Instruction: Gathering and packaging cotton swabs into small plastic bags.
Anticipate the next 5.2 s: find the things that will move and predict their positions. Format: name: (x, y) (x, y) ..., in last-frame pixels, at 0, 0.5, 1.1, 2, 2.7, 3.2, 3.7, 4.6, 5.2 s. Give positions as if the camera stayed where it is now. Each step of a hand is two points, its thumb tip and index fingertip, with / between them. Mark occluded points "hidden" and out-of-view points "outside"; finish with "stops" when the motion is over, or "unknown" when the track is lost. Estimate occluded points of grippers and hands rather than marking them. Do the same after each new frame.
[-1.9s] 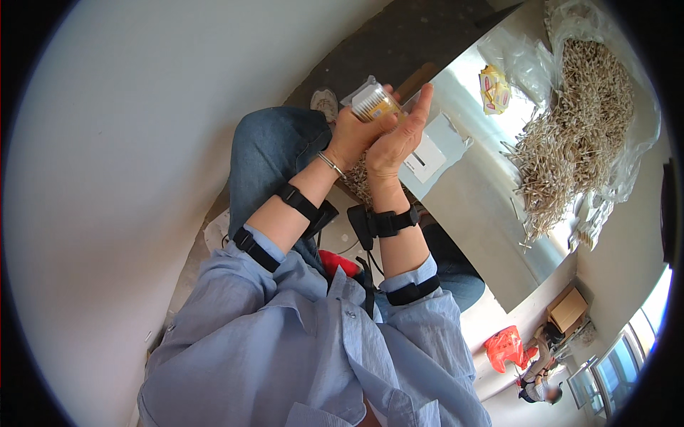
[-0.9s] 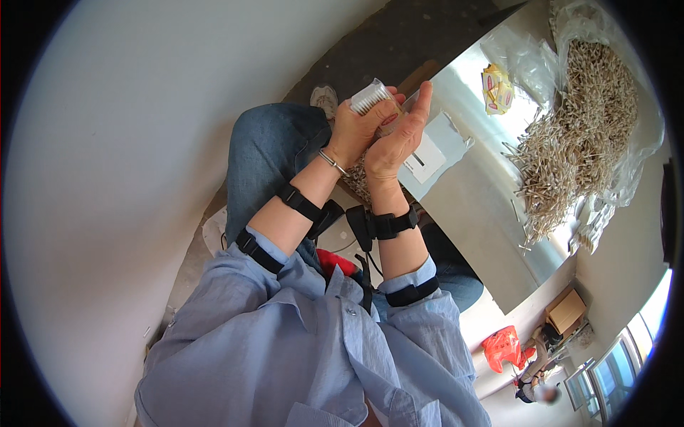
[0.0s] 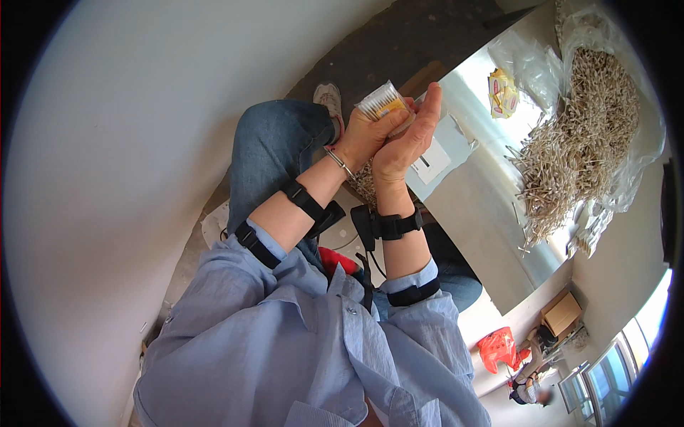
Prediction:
small clear bag of cotton swabs with yellow label: (387, 109) (387, 109) (388, 110) (391, 99) (455, 393) (452, 385) (430, 371) (430, 362) (422, 358)
left hand: (407, 114)/(411, 104) (384, 96)/(390, 77) (401, 105)/(405, 93) (389, 64)/(410, 46) (468, 405)/(497, 382) (465, 404)/(487, 390) (448, 395)/(467, 381) (445, 393)/(468, 379) (444, 370)/(468, 352)
right hand: (430, 123)/(438, 89) (425, 115)/(433, 89) (434, 124)/(438, 91) (545, 277)/(558, 91) outside/(574, 384) (483, 384)/(489, 369) (462, 370)/(460, 355) (470, 358)/(467, 341) (458, 350)/(474, 352)

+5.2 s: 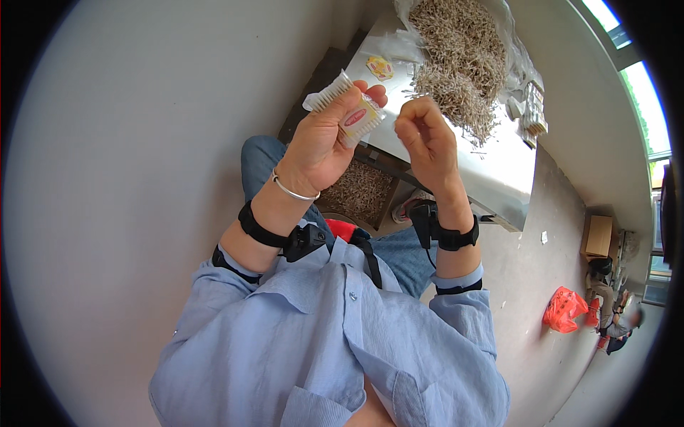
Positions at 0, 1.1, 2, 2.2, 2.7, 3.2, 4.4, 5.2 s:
small clear bag of cotton swabs with yellow label: (347, 109) (342, 111) (340, 106) (341, 107) (336, 102) (371, 124) (405, 122) (400, 139)
left hand: (351, 90)/(362, 85) (330, 89)/(341, 83) (324, 81)/(336, 76) (325, 82)/(336, 77) (316, 81)/(328, 71) (374, 131)/(361, 77) (402, 124)/(404, 117) (399, 139)/(399, 136)
right hand: (392, 124)/(396, 111) (371, 122)/(364, 123) (362, 130)/(360, 137) (370, 131)/(367, 136) (349, 132)/(359, 125) (401, 133)/(402, 132) (412, 129)/(414, 121) (401, 144)/(403, 137)

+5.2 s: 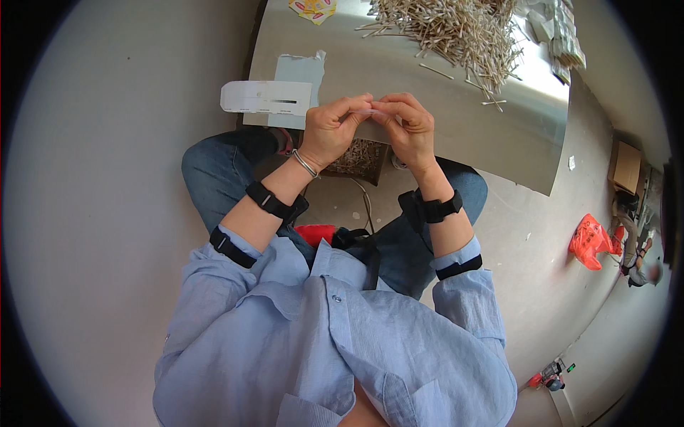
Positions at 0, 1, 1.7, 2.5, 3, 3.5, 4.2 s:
left hand: (369, 112)/(368, 104) (368, 101)/(372, 103) (363, 94)/(370, 94) (365, 101)/(365, 99) (363, 90)/(361, 91) (366, 103)/(361, 102) (353, 98)/(364, 98)
right hand: (374, 115)/(374, 105) (376, 105)/(379, 107) (376, 97)/(368, 96) (379, 105)/(377, 102) (370, 98)/(370, 101) (371, 100)/(368, 103) (371, 103)/(366, 99)

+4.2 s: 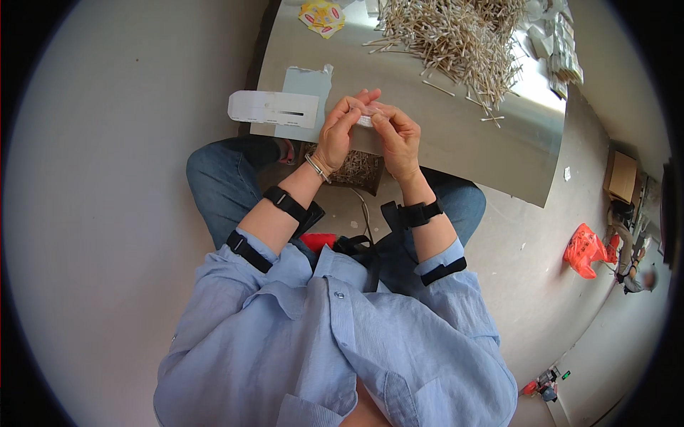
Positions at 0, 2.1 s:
small clear bag of cotton swabs with yellow label: (364, 118) (367, 213)
left hand: (357, 110)/(368, 111) (343, 191)/(354, 182)
right hand: (375, 116)/(369, 111) (406, 194)/(407, 186)

